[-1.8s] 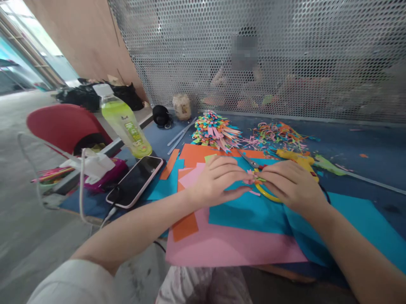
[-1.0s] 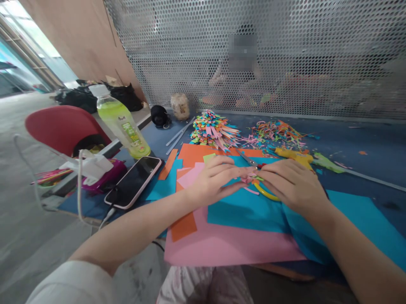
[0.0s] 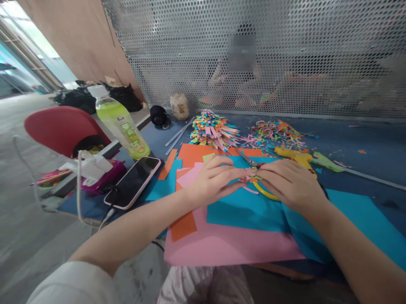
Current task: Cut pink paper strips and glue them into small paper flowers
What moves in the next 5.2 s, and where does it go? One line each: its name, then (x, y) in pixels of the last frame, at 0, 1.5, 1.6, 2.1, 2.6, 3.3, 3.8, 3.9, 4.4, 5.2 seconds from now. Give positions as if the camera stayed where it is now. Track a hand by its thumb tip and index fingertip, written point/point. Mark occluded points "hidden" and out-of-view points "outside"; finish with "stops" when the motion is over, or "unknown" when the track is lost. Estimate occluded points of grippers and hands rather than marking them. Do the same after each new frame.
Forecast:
pink paper flower with green center: (252, 176) (253, 168) (255, 168) (254, 171) (252, 172) (252, 175) (251, 177) stops
left hand: (244, 186)/(247, 174) (236, 163)/(236, 177) (240, 167)/(239, 182) (250, 178)/(244, 183) (249, 181)/(242, 184) (248, 181)/(242, 185) (249, 183)/(241, 186) (249, 183)/(241, 186) (245, 178)/(239, 185) (240, 171)/(247, 172)
right hand: (261, 178)/(255, 174) (265, 173)/(258, 169) (270, 172)/(259, 170) (268, 173)/(259, 173) (265, 176)/(258, 174) (264, 179)/(256, 177) (264, 183)/(254, 179) (265, 183)/(253, 179) (265, 183)/(254, 182) (257, 179)/(261, 187)

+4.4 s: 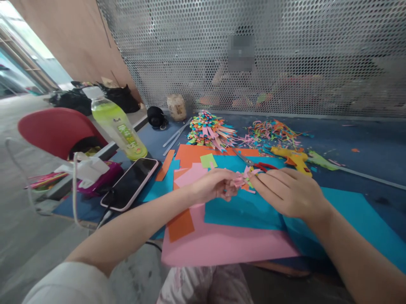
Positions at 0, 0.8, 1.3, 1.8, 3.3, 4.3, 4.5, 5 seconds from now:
pink paper flower with green center: (248, 177) (248, 179) (245, 172) (244, 173) (244, 176) (247, 179) (249, 168) (256, 161)
left hand: (241, 178)/(235, 184) (236, 171)/(243, 171) (242, 177)/(237, 179) (243, 178)/(238, 183) (235, 165)/(233, 184) (233, 166)/(239, 161) (229, 165)/(230, 148) (237, 175)/(236, 164)
right hand: (260, 182)/(250, 181) (253, 179)/(257, 186) (260, 174)/(250, 172) (257, 179)/(248, 174) (254, 179)/(247, 176) (249, 178)/(255, 186) (253, 170)/(258, 180) (263, 163)/(263, 164)

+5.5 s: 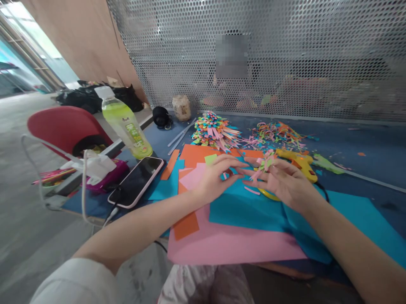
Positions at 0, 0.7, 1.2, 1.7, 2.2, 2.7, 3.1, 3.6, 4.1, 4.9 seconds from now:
pink paper flower with green center: (266, 164) (269, 158) (250, 164) (262, 159) (273, 154) (268, 156) (256, 163) (251, 166) (282, 146) (246, 179)
left hand: (242, 175)/(247, 168) (240, 172)/(243, 162) (276, 226)/(278, 222) (278, 236)/(283, 234) (226, 162)/(233, 157) (251, 177)/(245, 165) (248, 171)/(243, 152) (260, 184)/(254, 162) (248, 176)/(247, 151) (246, 175)/(245, 154)
right hand: (271, 168)/(270, 169) (273, 162)/(272, 162) (254, 168)/(254, 169) unknown

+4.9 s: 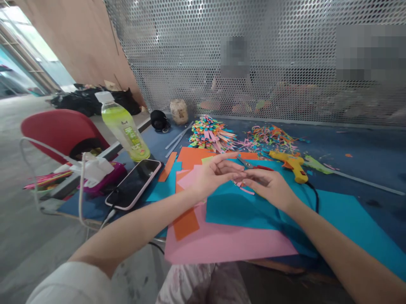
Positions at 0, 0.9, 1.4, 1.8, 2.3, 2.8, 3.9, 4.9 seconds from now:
left hand: (240, 175)/(239, 155) (242, 183)/(247, 159) (237, 175)/(240, 154) (235, 173)/(239, 164) (235, 178)/(241, 172) (253, 206)/(257, 184) (243, 181)/(244, 160) (242, 175)/(238, 152)
right hand: (243, 179)/(237, 177) (248, 171)/(248, 176) (274, 152)/(275, 156) (350, 205)/(335, 195) (293, 227)/(288, 233) (275, 200)/(255, 193) (259, 196)/(244, 192) (258, 184)/(242, 177)

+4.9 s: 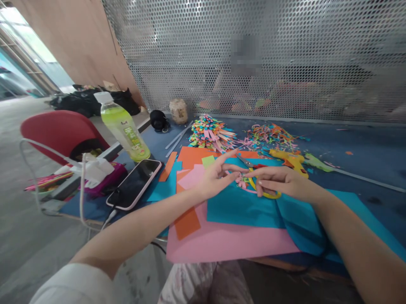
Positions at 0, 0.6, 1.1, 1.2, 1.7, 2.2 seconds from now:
left hand: (242, 174)/(239, 151) (242, 173)/(236, 149) (244, 184)/(243, 153) (243, 182)/(241, 153) (234, 166)/(233, 157) (237, 188)/(249, 176)
right hand: (259, 183)/(243, 175) (257, 179)/(242, 169) (248, 181)/(242, 177) (249, 179)/(243, 175) (259, 167)/(257, 168) (279, 226)/(274, 231)

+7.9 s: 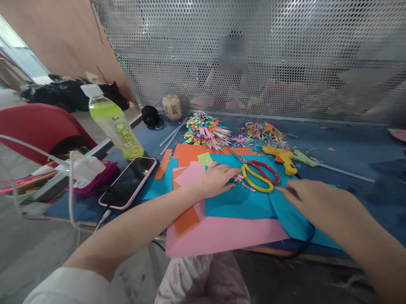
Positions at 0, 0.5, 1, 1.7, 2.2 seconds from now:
left hand: (235, 185)/(240, 172) (231, 172)/(237, 166) (238, 194)/(244, 170) (235, 168)/(230, 154) (236, 171)/(232, 153)

